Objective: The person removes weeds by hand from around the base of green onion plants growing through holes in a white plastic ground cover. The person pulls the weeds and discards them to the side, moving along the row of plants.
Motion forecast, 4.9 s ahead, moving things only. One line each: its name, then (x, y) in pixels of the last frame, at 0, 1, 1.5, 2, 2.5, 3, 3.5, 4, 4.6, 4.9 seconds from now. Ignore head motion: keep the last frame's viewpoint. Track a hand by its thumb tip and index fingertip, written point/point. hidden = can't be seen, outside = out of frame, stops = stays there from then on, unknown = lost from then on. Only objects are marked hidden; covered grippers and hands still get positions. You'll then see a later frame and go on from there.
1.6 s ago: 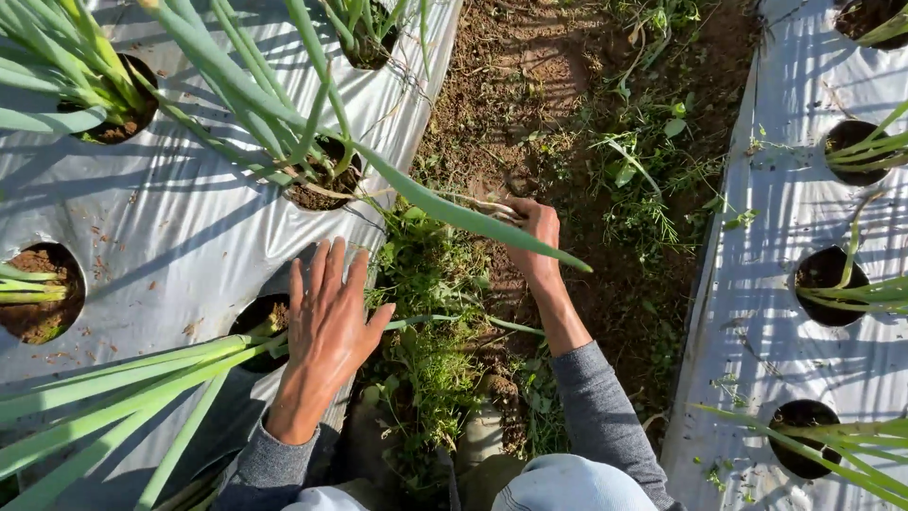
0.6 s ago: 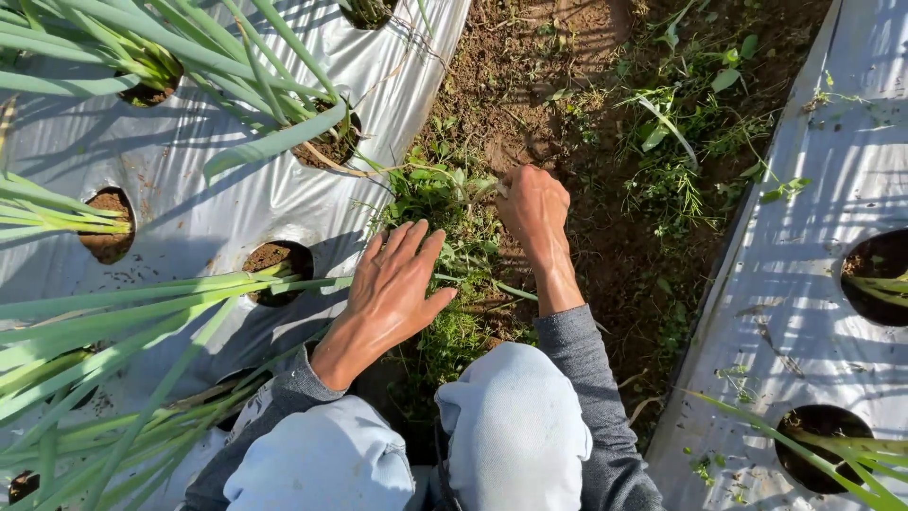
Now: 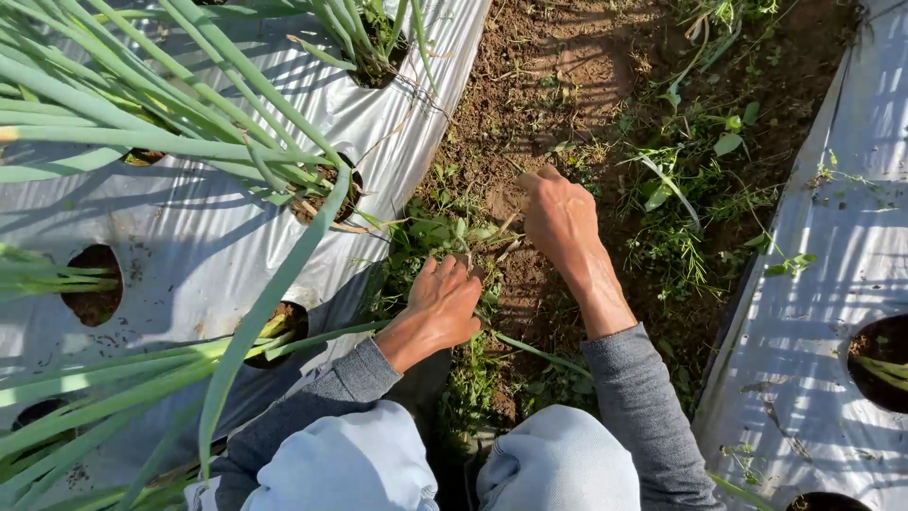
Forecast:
thin dried onion leaf: (494, 233) (513, 224) stops
small fine-leaved weed clump: (377, 51) (377, 51) (377, 51) (377, 51) (377, 51) (377, 51) (379, 24) (387, 54) (382, 38) (381, 44)
left hand: (471, 321)/(472, 285) (456, 236)/(460, 216) (439, 256)/(442, 230) (451, 225)/(457, 198) (441, 220)/(458, 212) (430, 217)/(450, 197) (414, 195)/(414, 147) (401, 198)/(405, 156) (398, 180)/(404, 160) (395, 190)/(408, 158)
right hand: (535, 196)/(516, 192) (410, 95)/(428, 51) (433, 68)/(428, 68) (417, 70)/(413, 69) (434, 65)/(435, 64) (406, 84)/(405, 77) (414, 21)/(415, 19) (426, 73)/(414, 73) (413, 54)/(390, 32) (398, 49)/(395, 23)

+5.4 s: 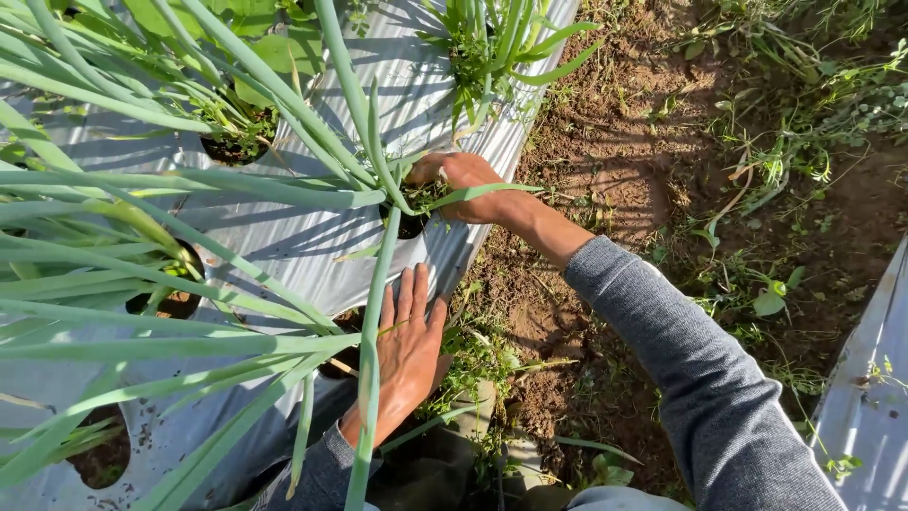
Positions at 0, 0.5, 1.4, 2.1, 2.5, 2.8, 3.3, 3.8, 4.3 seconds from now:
small fine-leaved weed clump: (424, 192) (426, 186) (422, 195) (427, 177) (417, 194) (431, 181) (427, 201) (411, 210) (528, 183)
left hand: (420, 344)/(439, 307) (421, 338)/(439, 307) (422, 340)/(439, 309) (418, 346)/(439, 311) (419, 333)/(433, 310) (421, 332)/(435, 306) (421, 337)/(438, 313) (425, 332)/(438, 311) (458, 353)/(456, 298)
right hand: (440, 185)/(421, 169) (438, 192)/(432, 160) (461, 156)/(444, 144) (469, 169)/(460, 161) (448, 178)/(448, 180) (454, 197)/(460, 199) (438, 223)/(446, 209) (438, 222)/(440, 208) (533, 211)/(542, 201)

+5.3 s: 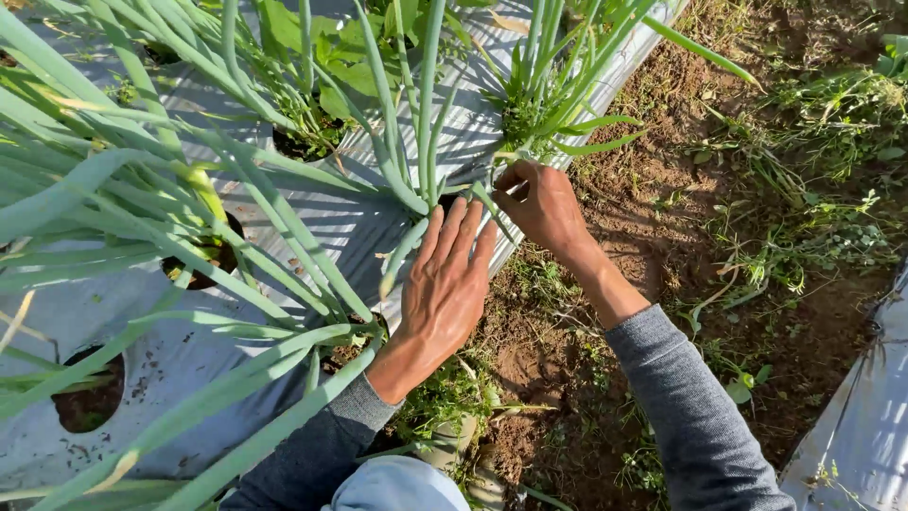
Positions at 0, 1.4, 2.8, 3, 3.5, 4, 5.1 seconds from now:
broad-leaved weed bunch: (329, 78) (350, 64) (351, 62) (350, 39) (358, 76) (364, 25) (397, 21)
left hand: (473, 274)/(488, 230) (386, 201)/(344, 152) (361, 219)/(322, 202) (357, 220)/(317, 201) (358, 222)/(318, 202) stops
right hand: (497, 197)/(502, 189) (379, 134)/(377, 124) (355, 131)/(365, 124) (352, 94)/(365, 97) (346, 153)/(343, 135) (336, 85)/(350, 75) (445, 70)/(431, 72)

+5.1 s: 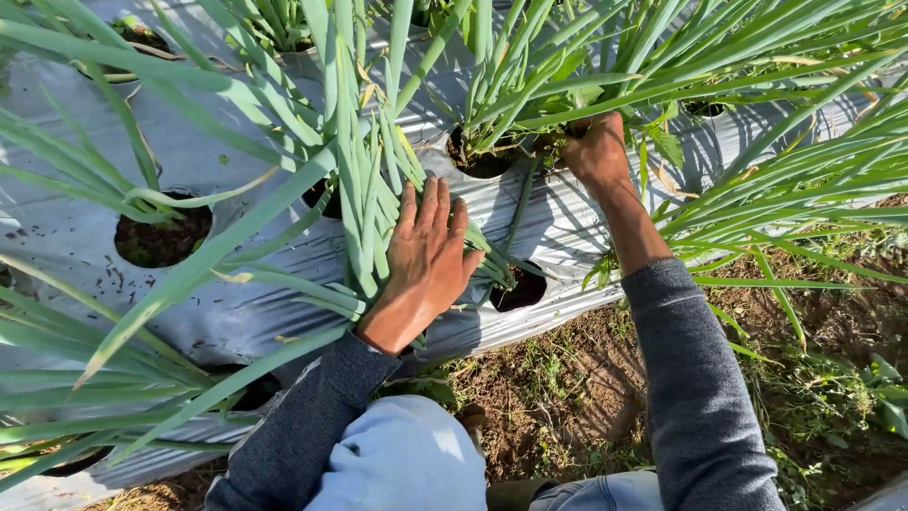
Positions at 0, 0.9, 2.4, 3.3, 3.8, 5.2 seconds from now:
broad-leaved weed bunch: (567, 99) (553, 112) (578, 102) (519, 130) (596, 99) (697, 278)
left hand: (484, 252)/(459, 207) (488, 253)/(463, 208) (485, 250)/(461, 204) (483, 250)/(460, 206) (482, 251)/(458, 200) (493, 272)/(470, 220)
right hand: (584, 163)/(571, 155) (524, 166)/(525, 167) (565, 107)/(542, 123) (513, 154)/(492, 150) (556, 132)/(568, 110) (644, 312)/(679, 312)

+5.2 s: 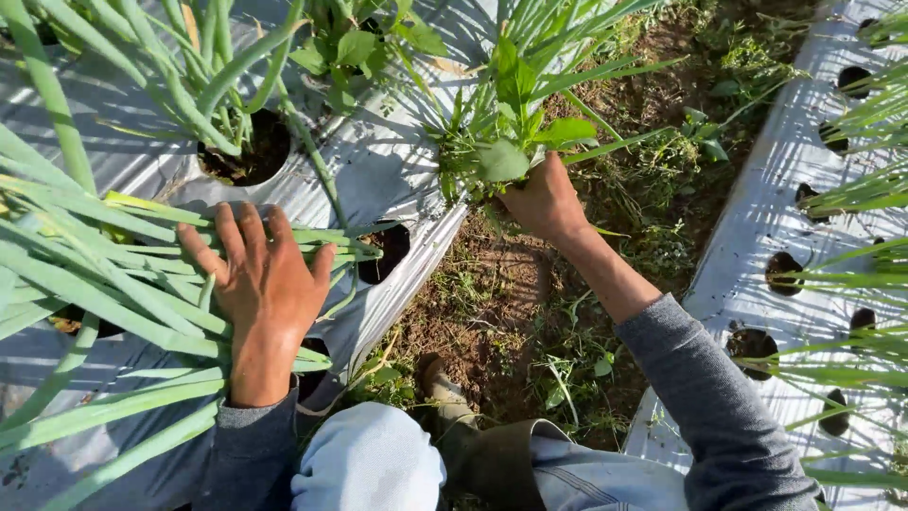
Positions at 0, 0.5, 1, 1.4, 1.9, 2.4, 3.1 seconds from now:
broad-leaved weed bunch: (518, 131) (631, 183) (673, 202) (572, 209) (555, 188) stops
left hand: (331, 249)/(274, 214) (402, 247)/(377, 192) (492, 262)/(475, 229) (502, 279)/(490, 253) (514, 289)/(504, 259) (485, 270)/(486, 245) (458, 180)/(486, 149)
right hand: (486, 194)/(515, 174) (579, 200)/(585, 193) (632, 210)/(642, 212) (583, 233)/(604, 227) (491, 185)/(489, 172) (466, 178)/(468, 180) (491, 184)/(488, 181)

